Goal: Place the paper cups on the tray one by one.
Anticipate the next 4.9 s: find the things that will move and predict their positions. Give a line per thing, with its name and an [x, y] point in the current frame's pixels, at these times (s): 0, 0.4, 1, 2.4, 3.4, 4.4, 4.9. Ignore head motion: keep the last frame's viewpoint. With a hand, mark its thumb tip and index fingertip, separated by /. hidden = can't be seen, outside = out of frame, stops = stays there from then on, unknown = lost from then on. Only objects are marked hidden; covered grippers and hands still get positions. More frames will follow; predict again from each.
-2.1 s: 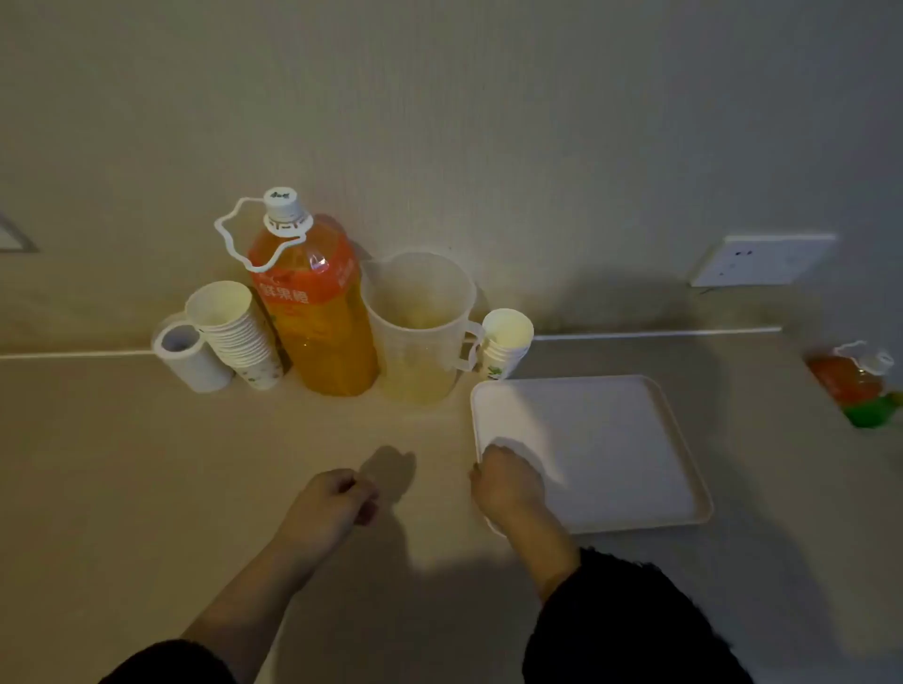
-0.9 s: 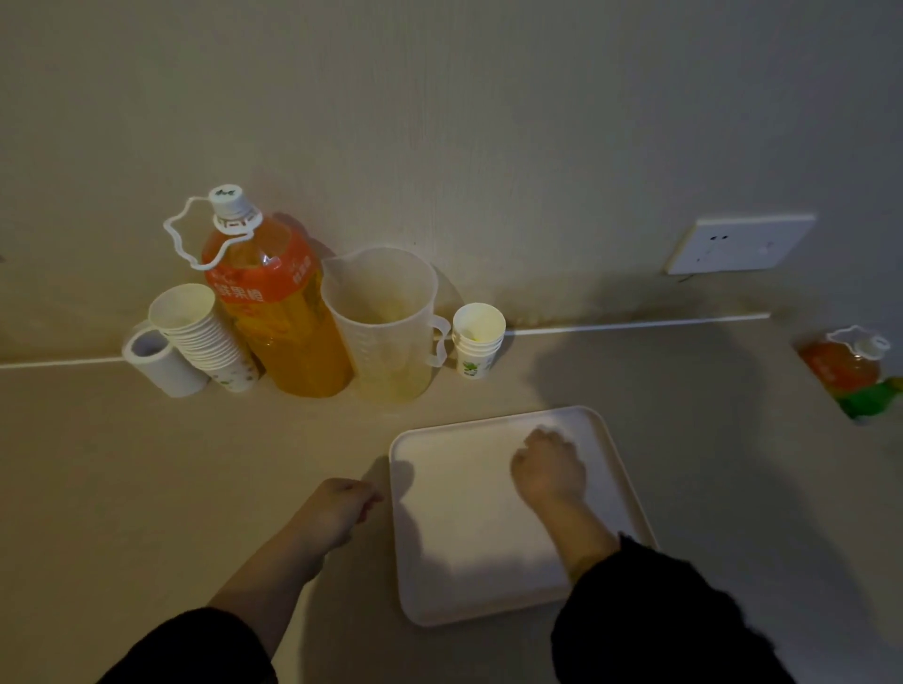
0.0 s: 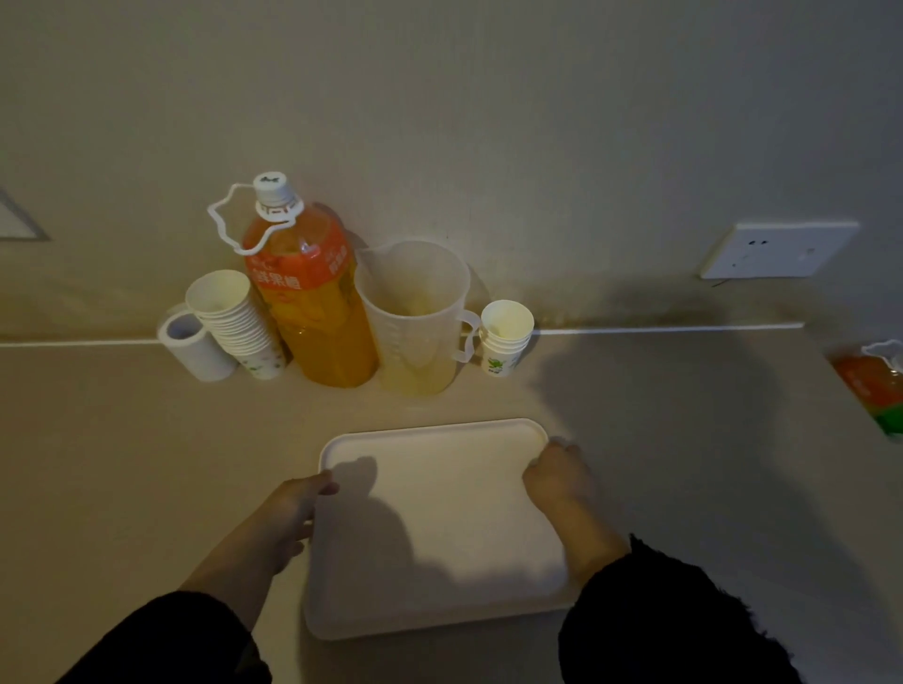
white plastic tray: [440, 525] [408, 542] [415, 537] stops
short stack of paper cups: [504, 337] [504, 337] [504, 334] [536, 305] [332, 428] [356, 446] [347, 456]
left hand: [336, 470]/[348, 492] [306, 493]/[311, 512] [349, 394]/[355, 409] [407, 338]/[414, 351] [349, 483]/[317, 405] [373, 505]/[336, 415] [365, 512]/[333, 429]
right hand: [543, 466]/[553, 450] [513, 477]/[525, 459] [483, 342]/[524, 317] [518, 305]/[565, 267] [279, 461]/[345, 382] [320, 491]/[357, 376] [313, 483]/[349, 378]

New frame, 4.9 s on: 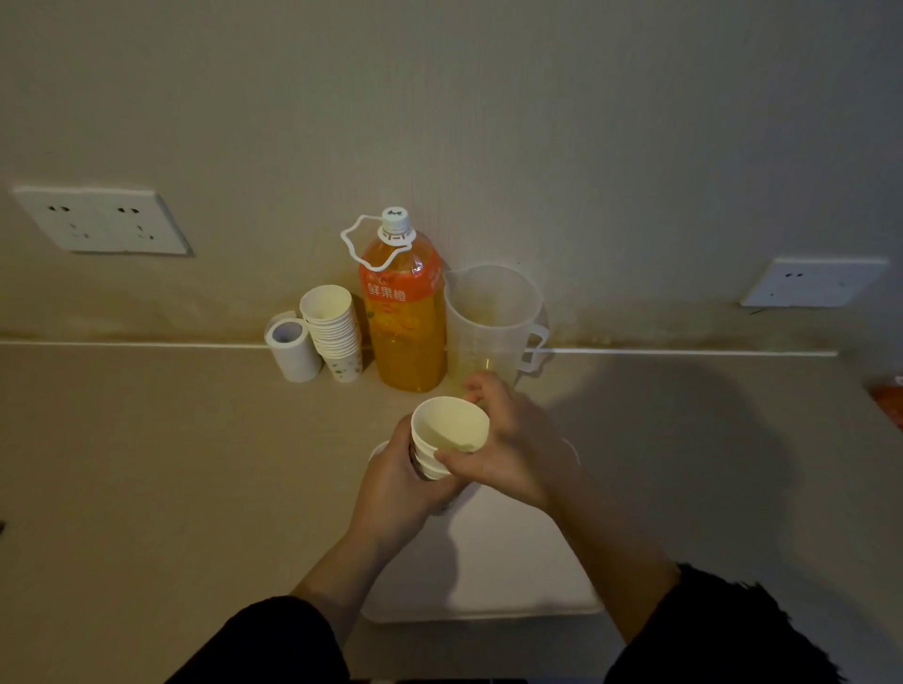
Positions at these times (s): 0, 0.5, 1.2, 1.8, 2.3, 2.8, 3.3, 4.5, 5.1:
short stack of paper cups: [449, 439] [394, 448] [329, 439] [325, 429] [361, 399] [356, 409] [352, 401] [412, 367] [428, 374]
paper cup with green print: hidden [484, 374] [404, 446] [392, 444] [403, 451] stops
paper cup with green print: hidden hidden hidden hidden hidden [435, 322] [457, 441] stops
left hand: [480, 477]/[446, 413] [427, 472]/[384, 423] [369, 454]/[317, 417] [360, 445]/[313, 409] [390, 425]/[351, 368] [391, 420]/[341, 374] [388, 412]/[334, 367] [447, 388]/[401, 333] [453, 399]/[427, 349]
right hand: [436, 453]/[460, 372] [483, 362]/[528, 329] [395, 470]/[414, 414] [390, 446]/[422, 397] [348, 423]/[378, 340] [432, 327]/[469, 277] [448, 469]/[467, 405] [391, 383]/[422, 306] [405, 374]/[440, 312]

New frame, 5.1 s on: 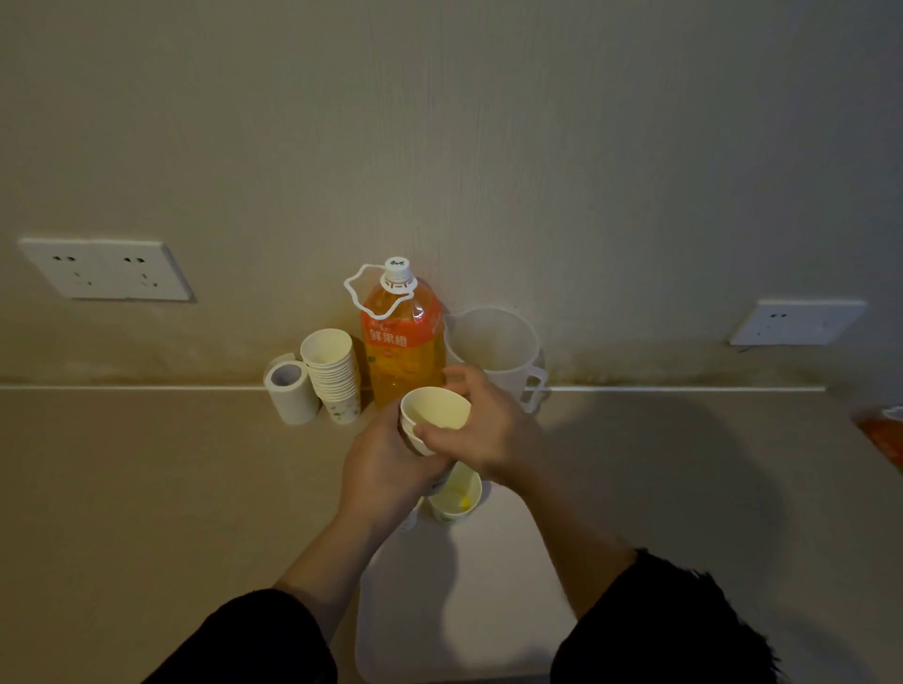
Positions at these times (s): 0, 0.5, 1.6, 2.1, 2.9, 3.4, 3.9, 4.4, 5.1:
paper cup with green print: hidden [519, 381] [510, 479] [514, 490] stops
paper cup with green print: hidden [424, 430] [449, 418] [520, 424] [573, 491] [564, 483] stops
left hand: [457, 448]/[431, 397] [458, 444]/[417, 399] [471, 444]/[426, 390] [544, 456]/[474, 363] [409, 421]/[383, 390] [370, 436]/[347, 413] [332, 445]/[308, 429] [310, 403]/[283, 394] [357, 366]/[312, 339]
right hand: [410, 424]/[442, 360] [510, 365]/[553, 328] [493, 505]/[515, 435] [494, 450]/[515, 377] [559, 514]/[576, 453] [545, 509]/[570, 451] [557, 445]/[572, 406] [414, 425]/[411, 417] [435, 415]/[421, 409]

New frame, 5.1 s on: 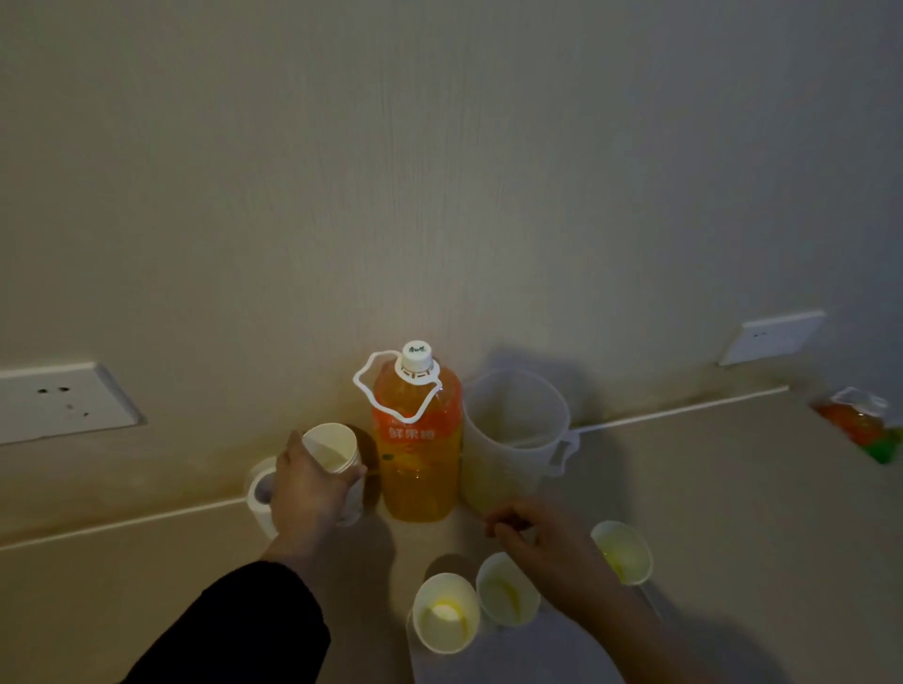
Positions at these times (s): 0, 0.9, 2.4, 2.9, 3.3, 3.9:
tall stack of paper cups: [332, 457] [318, 449] [571, 630] [580, 638] outside outside
paper cup with green print: hidden hidden hidden hidden [608, 661] outside
left hand: [363, 462]/[301, 437] [351, 449]/[287, 439] [642, 640]/[525, 554] [620, 643]/[571, 586] outside/[555, 620] [442, 666]/[366, 615]
right hand: [492, 522]/[481, 524] [505, 523]/[489, 506] [545, 652]/[498, 514] [552, 638]/[547, 546] [544, 645]/[553, 555] outside/[548, 590]

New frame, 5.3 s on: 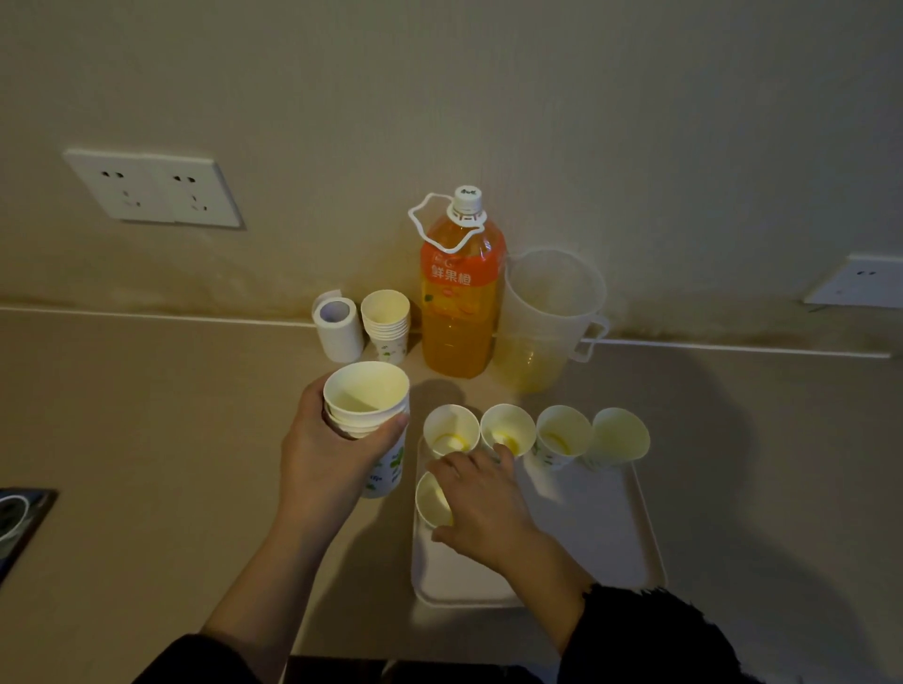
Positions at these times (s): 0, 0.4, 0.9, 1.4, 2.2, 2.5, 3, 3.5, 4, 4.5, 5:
tall stack of paper cups: [370, 420] [374, 418] [434, 398] [508, 398] [431, 385] [427, 400] [424, 409] [484, 413] [537, 415] [529, 404] [521, 391]
paper cup with green print: [437, 501] [437, 496] [492, 502] stops
paper cup with green print: hidden hidden hidden hidden [533, 496] [518, 505] [506, 498] [515, 498] stops
left hand: [402, 418]/[353, 371] [408, 415]/[357, 368] [482, 409]/[425, 355] [541, 427]/[515, 367] [475, 380]/[397, 319] [468, 397]/[395, 330] [467, 411]/[392, 339] [534, 429]/[453, 338] [586, 442]/[515, 338] [579, 426]/[503, 334] [567, 404]/[498, 327]
right hand: [433, 526]/[432, 456] [428, 528]/[433, 454] [457, 387]/[463, 345] [488, 412]/[510, 324] [530, 519]/[513, 434] [514, 534]/[501, 450] [498, 536]/[501, 451] [550, 384]/[570, 347] [523, 411]/[547, 363] [513, 414]/[538, 394] [527, 371]/[535, 387]

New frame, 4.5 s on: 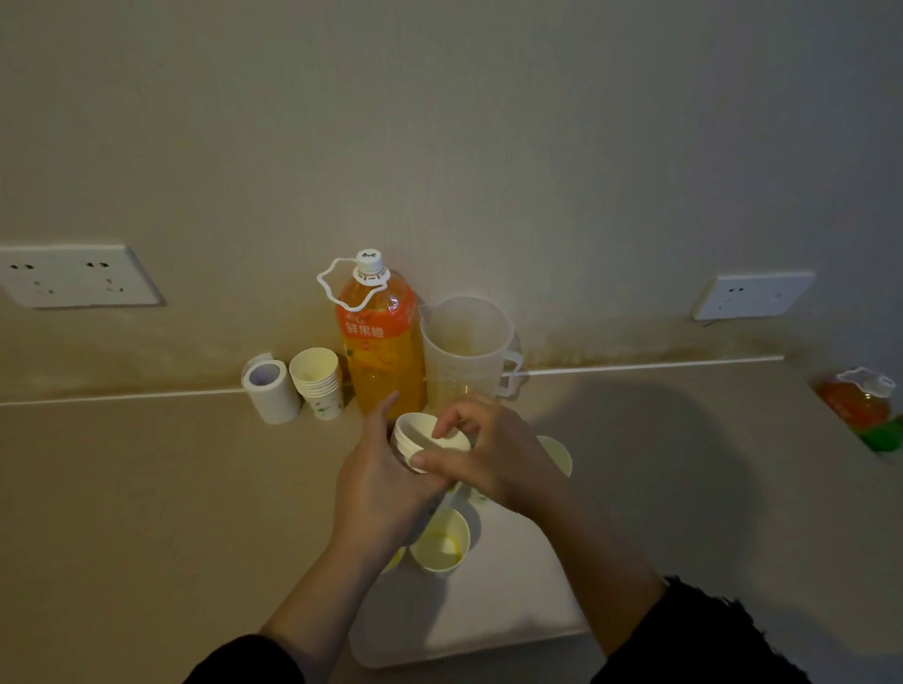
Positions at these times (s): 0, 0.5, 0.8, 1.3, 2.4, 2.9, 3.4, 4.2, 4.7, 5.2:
tall stack of paper cups: [426, 446] [423, 433] [429, 436] [418, 433] [394, 432] [412, 434] [435, 438] [459, 445] [411, 413] [415, 426]
paper cup with green print: hidden hidden [444, 410] [455, 390] [497, 519] stops
paper cup with green print: hidden hidden hidden hidden hidden hidden hidden [481, 418] [583, 448] [584, 494]
left hand: [471, 460]/[402, 382] [465, 441]/[400, 376] [468, 449]/[409, 383] [456, 448]/[401, 379] [432, 435]/[365, 371] [454, 445]/[388, 372] [479, 454]/[424, 371] [499, 459]/[468, 409] [446, 405]/[396, 358] [451, 422]/[395, 370]
right hand: [410, 457]/[433, 435] [424, 414]/[435, 428] [438, 393]/[443, 407] [456, 368]/[486, 346] [478, 541]/[493, 483] [493, 460]/[512, 430] [434, 435]/[443, 440] [473, 416]/[495, 386] [569, 460]/[602, 419] [580, 509]/[591, 455]

